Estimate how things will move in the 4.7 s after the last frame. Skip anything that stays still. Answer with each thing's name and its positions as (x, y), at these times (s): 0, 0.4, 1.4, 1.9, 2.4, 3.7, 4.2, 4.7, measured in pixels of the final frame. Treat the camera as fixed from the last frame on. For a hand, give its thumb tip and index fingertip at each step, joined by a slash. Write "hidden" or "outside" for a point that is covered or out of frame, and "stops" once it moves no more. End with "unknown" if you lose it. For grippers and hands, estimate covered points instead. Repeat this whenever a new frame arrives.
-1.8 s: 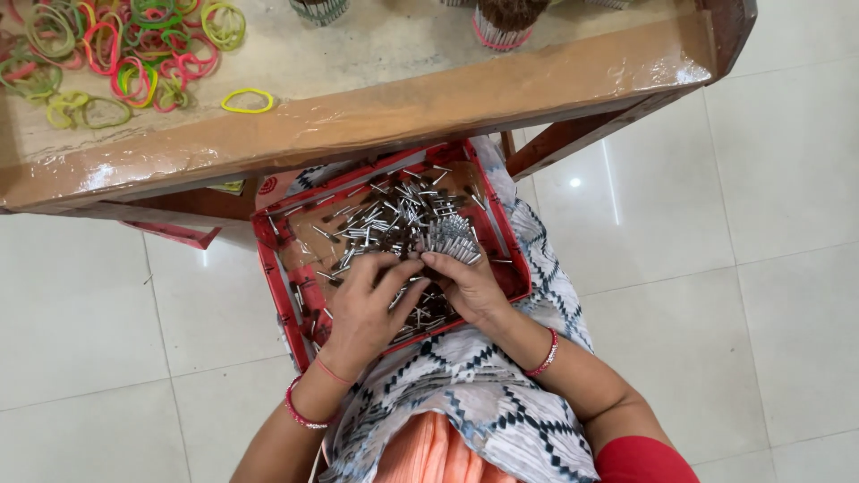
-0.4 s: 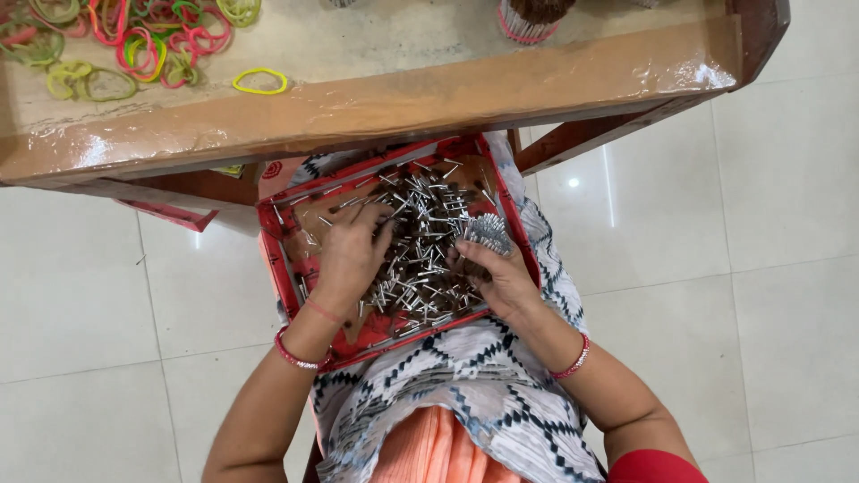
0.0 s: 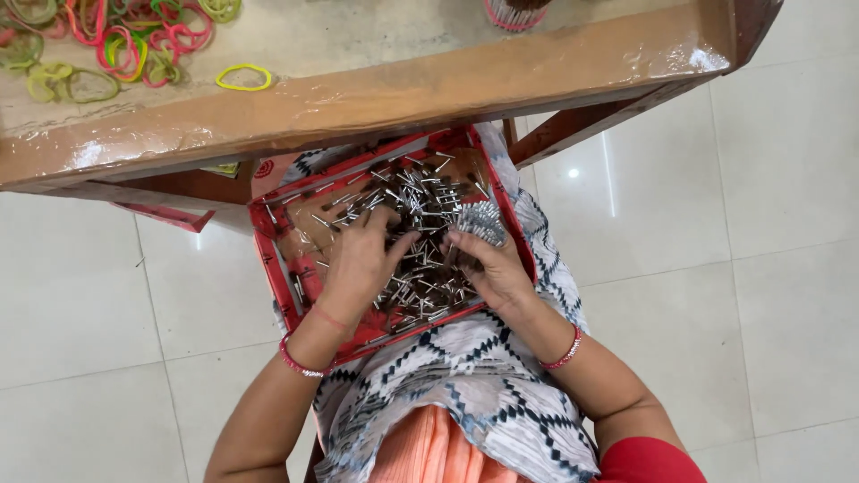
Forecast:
bundle of brush heads with silver ferrules: (476, 228) (502, 226) (465, 224) (460, 227) (473, 220) (449, 221) (458, 216) (451, 210)
left hand: (415, 231)/(396, 220) (422, 224)/(405, 213) (403, 238)/(404, 218) (426, 256)/(428, 244) (414, 254)/(414, 233) (422, 265)/(436, 242) (405, 249)/(402, 237) (429, 266)/(439, 242)
right hand: (457, 238)/(458, 225) (477, 233)/(484, 216) (448, 238)/(449, 216) (449, 237)/(441, 226) (454, 232)/(454, 217) (443, 232)/(433, 227) (440, 230)/(443, 210) (437, 224)/(433, 213)

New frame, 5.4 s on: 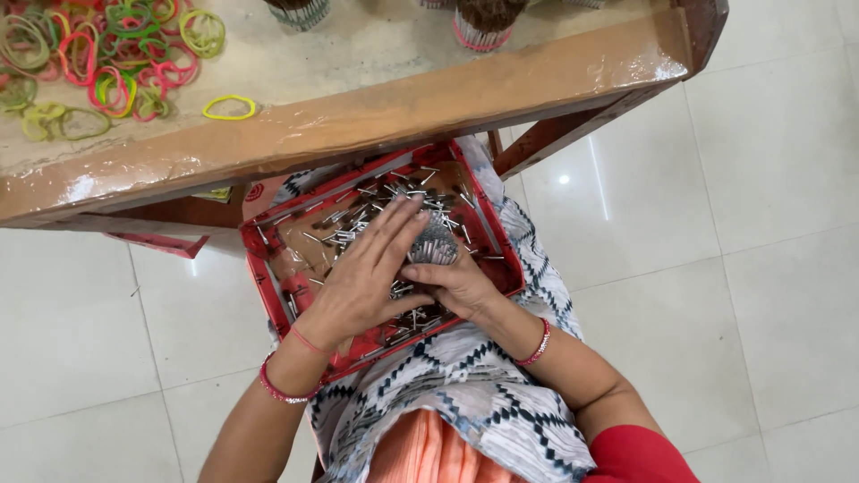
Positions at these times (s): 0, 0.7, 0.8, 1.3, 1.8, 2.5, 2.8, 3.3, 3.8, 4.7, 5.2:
bundle of brush heads with silver ferrules: (432, 247) (437, 271) (438, 273) (443, 295) (453, 241) (460, 244) (424, 255) (441, 240) (455, 226) (452, 277) (435, 280)
left hand: (431, 292)/(419, 212) (428, 318)/(456, 262) (431, 318)/(454, 256) (440, 326)/(444, 272) (358, 233)/(357, 213) (383, 242)/(388, 219) (404, 299)/(417, 278) (419, 272)/(416, 233) (412, 272)/(406, 258) (436, 316)/(462, 256) (418, 300)/(415, 254)
right hand: (415, 271)/(411, 230) (415, 300)/(407, 278) (414, 297)/(407, 256) (424, 316)/(409, 279) (435, 250)/(437, 234) (445, 253)/(446, 241) (425, 259)/(422, 254) (429, 254)/(426, 239) (434, 243)/(438, 220) (425, 298)/(414, 271) (424, 303)/(418, 275)

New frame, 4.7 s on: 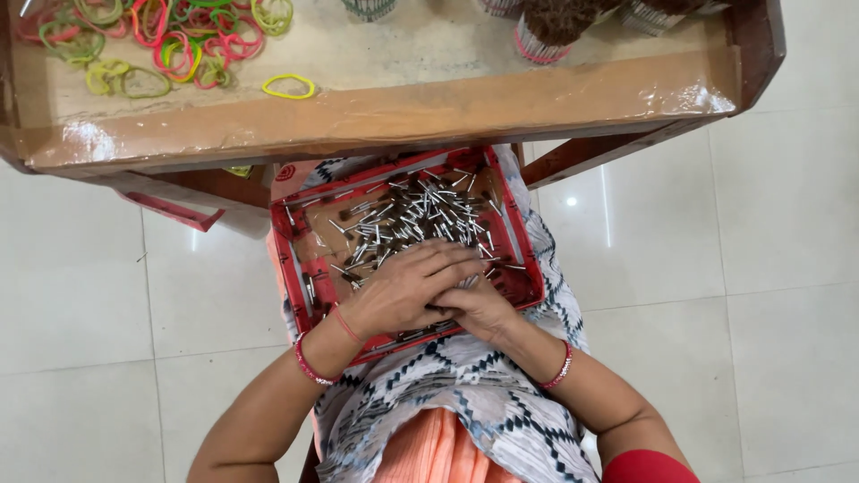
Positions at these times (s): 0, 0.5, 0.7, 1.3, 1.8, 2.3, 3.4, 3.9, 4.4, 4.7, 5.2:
bundle of brush heads with silver ferrules: (464, 279) (449, 280) (460, 252) (460, 243) (445, 250) (478, 240) (459, 235) (454, 243) (445, 258) (454, 264) (440, 258)
left hand: (451, 315)/(485, 259) (435, 297)/(437, 251) (354, 232)/(350, 213) (381, 234)/(390, 218) (420, 284)/(433, 262) (398, 250)/(398, 236) (429, 239)/(434, 218) (424, 258)/(422, 244) (449, 296)/(455, 218) (443, 297)/(475, 239) (440, 293)/(463, 250)
right hand: (436, 297)/(427, 269) (436, 301)/(432, 274) (445, 267)/(448, 246) (443, 253)/(446, 236) (442, 254)/(436, 252) (461, 248)/(470, 225) (451, 249)/(447, 239) (436, 264)/(437, 235) (429, 280)/(425, 242) (423, 281)/(419, 245) (431, 270)/(418, 241)

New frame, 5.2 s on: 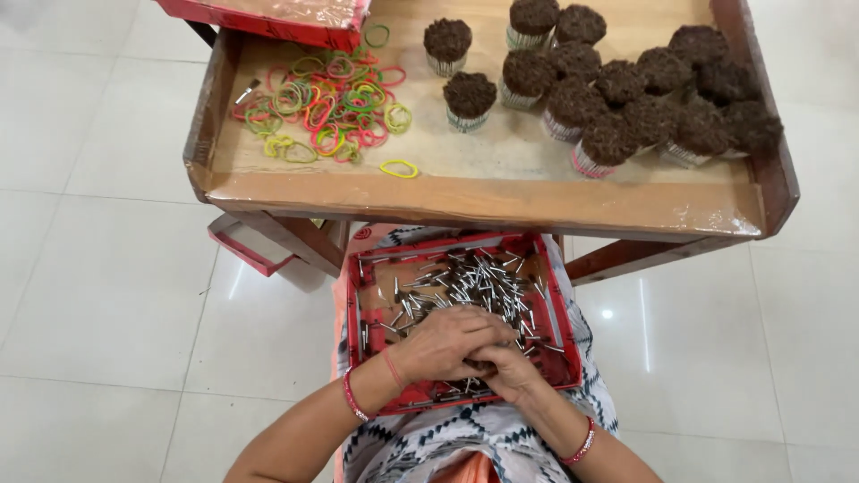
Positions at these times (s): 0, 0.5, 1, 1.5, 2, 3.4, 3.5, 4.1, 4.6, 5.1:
bundle of brush heads with silver ferrules: (486, 346) (509, 306) (530, 252) (512, 160) (519, 203) (516, 283) (520, 281) (509, 308) (526, 306) (565, 242)
olive-yellow rubber band: hidden hidden (349, 57) (377, 106) (452, 213) (506, 310) (511, 308) hidden hidden hidden
left hand: (485, 372)/(514, 335) (424, 178)/(427, 166) (355, 43)/(353, 31) (388, 103)/(388, 93) (430, 193)/(438, 193) (472, 307)/(477, 271) (466, 301)/(471, 268) (504, 331)/(543, 279) (521, 330)/(558, 300) (452, 199)/(457, 184)
right hand: (476, 355)/(468, 326) (483, 326)/(490, 297) (493, 268)/(513, 233) (477, 174)/(497, 137) (490, 232)/(501, 179) (484, 295)/(517, 268) (487, 294)/(525, 266) (480, 330)/(491, 289) (498, 324)/(503, 272) (532, 265)/(544, 224)

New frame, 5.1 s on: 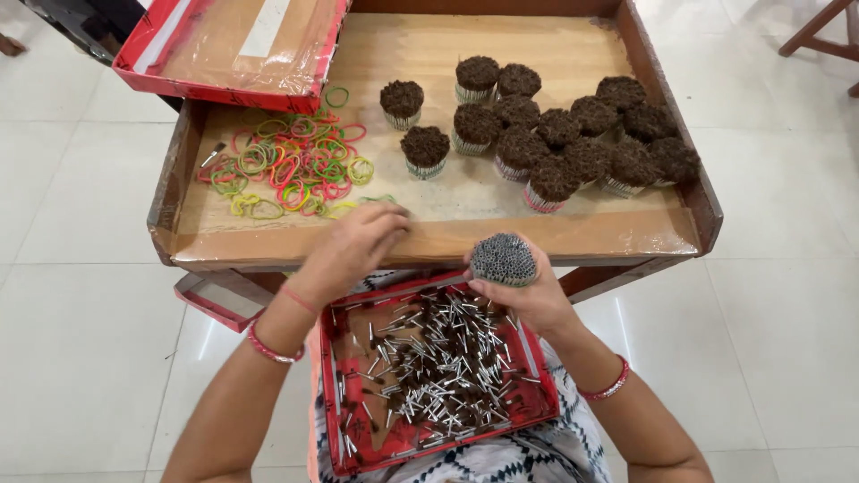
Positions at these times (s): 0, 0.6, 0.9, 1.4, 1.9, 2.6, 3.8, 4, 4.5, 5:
bundle of brush heads with silver ferrules: (503, 262) (462, 198) (446, 206) (425, 195) (432, 207) (436, 209) (443, 215) (447, 212) (420, 184) (462, 333)
yellow rubber band: (344, 211) (309, 201) hidden hidden hidden hidden hidden hidden hidden hidden
brown brush bundle with green band: (425, 150) (432, 139) (450, 141) stops
left hand: (398, 234)/(401, 220) (425, 157)/(406, 110) (429, 212)/(429, 181) (421, 168)/(420, 136) (449, 182)/(445, 166) (437, 227)/(443, 173) (454, 228)/(468, 191) (450, 225)/(460, 193) (440, 196)/(435, 175) (457, 348)/(468, 322)
right hand: (478, 287)/(484, 248) (456, 231)/(466, 183) (467, 221)/(451, 179) (450, 219)/(437, 157) (449, 212)/(444, 179) (460, 225)/(447, 186) (462, 183)/(460, 170) (482, 189)/(465, 174) (463, 271)/(416, 274) (480, 316)/(436, 328)

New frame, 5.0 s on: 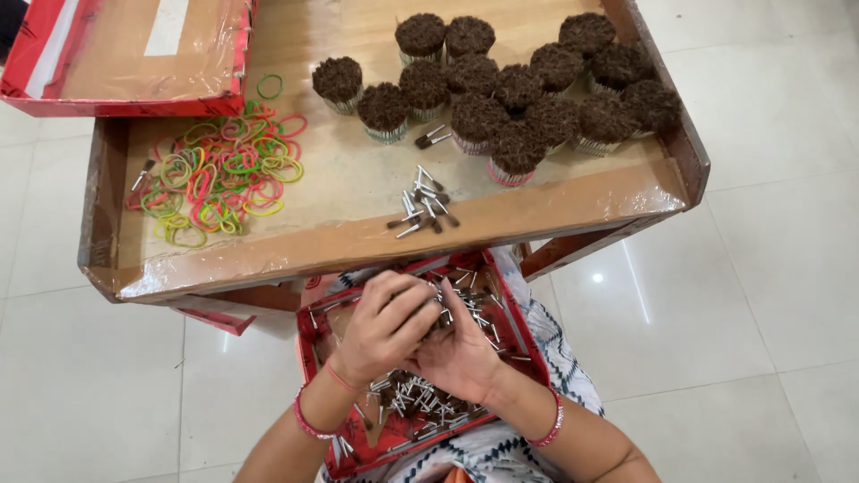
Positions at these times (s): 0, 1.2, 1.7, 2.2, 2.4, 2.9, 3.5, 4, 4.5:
bundle of brush heads with silver ferrules: (432, 309) (429, 335) (434, 346) (444, 348) (442, 353) (454, 315) (443, 328) (438, 350) (446, 348)
left hand: (427, 328)/(432, 301) (438, 375)/(411, 292) (437, 377)/(438, 305) (440, 384)/(451, 316) (438, 383)/(452, 333) (429, 346)/(410, 325) (431, 365)/(429, 290) (430, 383)/(447, 328) (439, 380)/(450, 331)
right hand: (452, 283)/(405, 306) (435, 335)/(421, 320) (419, 365)/(411, 330) (423, 363)/(415, 333) (423, 366)/(414, 339) (442, 318)/(435, 310) (430, 347)/(425, 315) (415, 361)/(411, 326) (424, 370)/(418, 336)

